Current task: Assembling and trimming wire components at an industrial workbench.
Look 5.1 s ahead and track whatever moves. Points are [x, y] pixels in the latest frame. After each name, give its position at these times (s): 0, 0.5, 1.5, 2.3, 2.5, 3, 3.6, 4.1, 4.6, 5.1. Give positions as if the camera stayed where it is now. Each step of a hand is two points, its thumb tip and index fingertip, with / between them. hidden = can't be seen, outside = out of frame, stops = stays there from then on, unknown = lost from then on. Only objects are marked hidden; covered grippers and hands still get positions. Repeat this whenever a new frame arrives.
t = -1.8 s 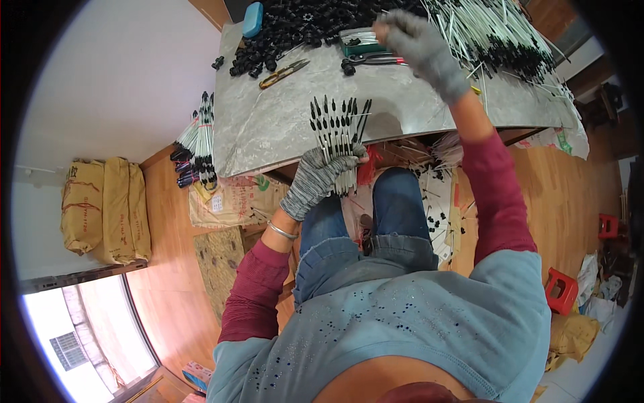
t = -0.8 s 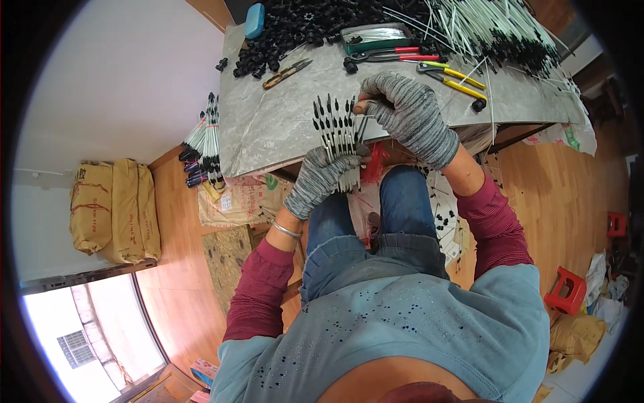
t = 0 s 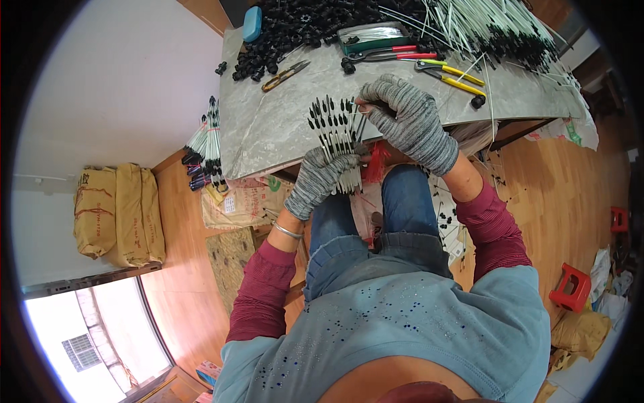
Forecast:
right hand: [377, 114]/[375, 102] [376, 114]/[373, 103] [373, 110]/[370, 99] [356, 109]/[356, 97] [355, 112]/[355, 98] [352, 114]/[351, 101] [354, 113]/[351, 99] [355, 111]/[350, 97] [354, 112]/[351, 99] [349, 113]/[349, 99]

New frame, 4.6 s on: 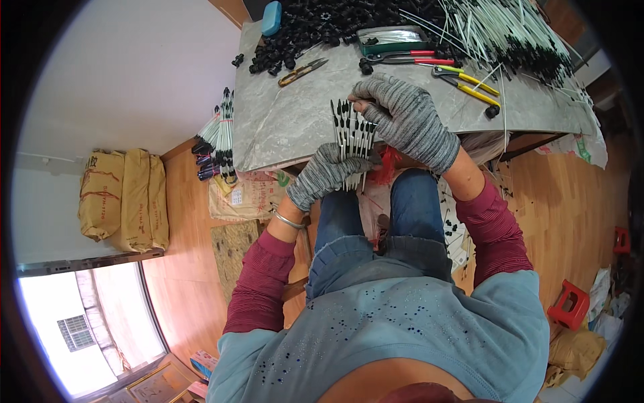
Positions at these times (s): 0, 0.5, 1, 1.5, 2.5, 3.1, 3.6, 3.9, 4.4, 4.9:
right hand: [369, 113]/[366, 101] [364, 114]/[364, 100] [360, 117]/[361, 101] [359, 116]/[361, 103] [391, 123]/[391, 107] [393, 123]/[387, 106] [370, 124]/[359, 104] [369, 120]/[362, 106] [365, 121]/[359, 106] [367, 120]/[357, 106]

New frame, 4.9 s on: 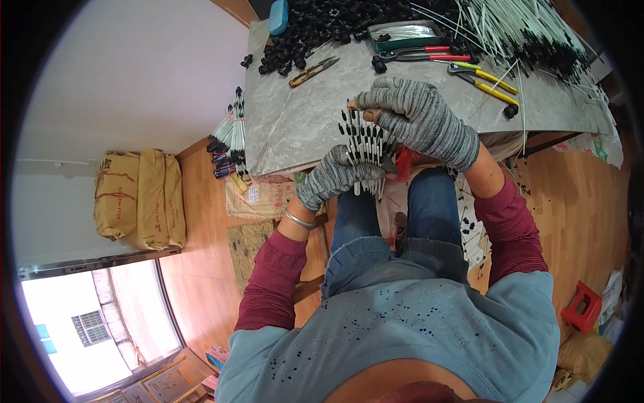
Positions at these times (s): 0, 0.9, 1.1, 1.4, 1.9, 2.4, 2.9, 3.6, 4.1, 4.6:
bundle of white umbrella ribs with black tips: [366, 149] [363, 147] [363, 147] [364, 147] [371, 144] [372, 143] [372, 143] [368, 154] [356, 158] [385, 155]
thin metal wire: hidden hidden hidden hidden hidden [377, 106] [382, 102] [368, 117] [352, 142] [386, 164]
left hand: [384, 184]/[391, 169] [381, 178]/[384, 167] [386, 177]/[390, 167] [382, 185]/[391, 166] [389, 181]/[396, 167] [392, 169]/[401, 161] [393, 169]/[401, 161] [393, 178]/[399, 172] [381, 186]/[371, 174] [392, 179]/[389, 147]
right hand: [381, 123]/[370, 108] [382, 126]/[356, 103] [382, 127]/[356, 103] [380, 123]/[359, 102] [369, 116]/[366, 98] [411, 121]/[412, 108] [420, 119]/[420, 105] [351, 146]/[331, 117] [346, 132]/[328, 105] [341, 117]/[334, 93]

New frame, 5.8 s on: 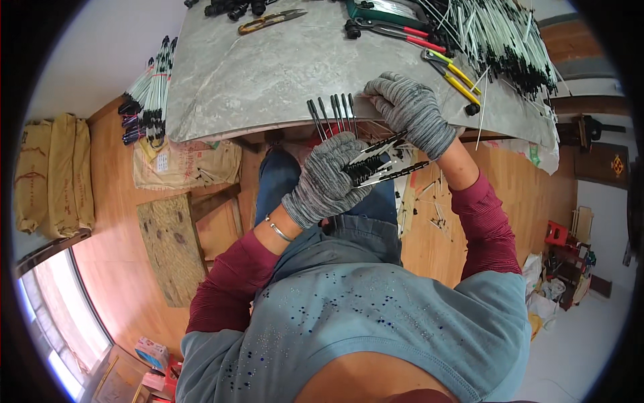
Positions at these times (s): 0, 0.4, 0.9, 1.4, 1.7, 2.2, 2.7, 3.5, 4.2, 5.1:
bundle of white umbrella ribs with black tips: [364, 159] [367, 162] [366, 164] [360, 166] [351, 166] [350, 169] [352, 168] [350, 167] [359, 236] [346, 225]
thin metal wire: [387, 177] [390, 183] [389, 183] [380, 186] [373, 185] [368, 190] [369, 192] [370, 184] [372, 249] [358, 168]
left hand: [378, 187]/[381, 166] [373, 196]/[381, 167] [374, 191]/[384, 171] [366, 191]/[373, 175] [366, 195]/[373, 180] [358, 194]/[363, 179] [361, 201]/[370, 177] [362, 191]/[365, 176] [370, 279]/[376, 266] [319, 241]/[313, 210]
right hand: [383, 104]/[376, 98] [380, 103]/[376, 97] [377, 102]/[372, 95] [366, 103]/[363, 94] [357, 107]/[354, 99] [350, 108]/[344, 99] [369, 108]/[363, 100] [338, 115]/[331, 97] [327, 239]/[325, 227] [345, 207]/[345, 202]

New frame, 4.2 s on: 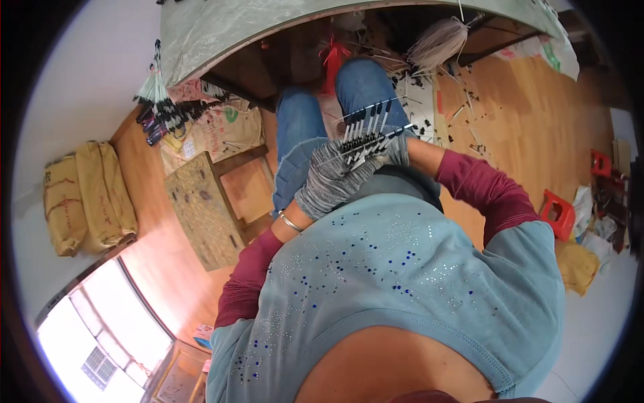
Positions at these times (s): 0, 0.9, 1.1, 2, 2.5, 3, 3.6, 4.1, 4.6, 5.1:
bundle of white umbrella ribs with black tips: [365, 136] [344, 122] [339, 119] [334, 106] [337, 106] [326, 121] [321, 123] [323, 121] stops
black plastic umbrella hub: outside outside outside outside outside [281, 71] [276, 69] [283, 67] [293, 64] [296, 64]
thin metal wire: [377, 139] [336, 63] [330, 60] [326, 63] [329, 61] [317, 69] [313, 71] [315, 71] [321, 67] [326, 64]
left hand: [385, 174]/[386, 157] [315, 138]/[307, 116] [255, 41]/[310, 46] outside [281, 1]/outside [276, 78]/[286, 63] [270, 75]/[282, 58] [277, 72]/[288, 59] [302, 86]/[298, 64] [307, 89]/[300, 57]
right hand: [336, 151]/[335, 144] [335, 102]/[336, 101] [331, 103]/[332, 98] [331, 98]/[330, 95] [333, 98]/[333, 100] [319, 108]/[316, 106] [314, 110]/[312, 108] [314, 110]/[312, 106] [319, 109]/[319, 102] [318, 112]/[322, 96]

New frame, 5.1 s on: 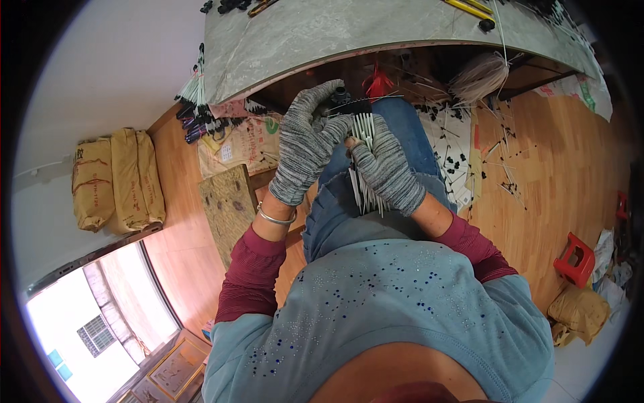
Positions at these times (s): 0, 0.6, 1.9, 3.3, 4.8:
bundle of white umbrella ribs with black tips: [365, 156] [371, 153] [374, 159] [371, 195] [367, 174]
black plastic umbrella hub: [340, 98] [348, 98] [353, 106] [353, 162] [345, 113]
thin metal wire: [370, 99] [379, 92] [381, 99] [373, 137] [366, 105]
left hand: [349, 125]/[344, 91] [357, 127]/[358, 97] [363, 131]/[355, 110] [354, 187]/[363, 142] [352, 128]/[354, 126]
right hand: [358, 149]/[364, 131] [364, 143]/[369, 135] [376, 139]/[380, 119] [380, 192]/[365, 182] [373, 148]/[371, 126]

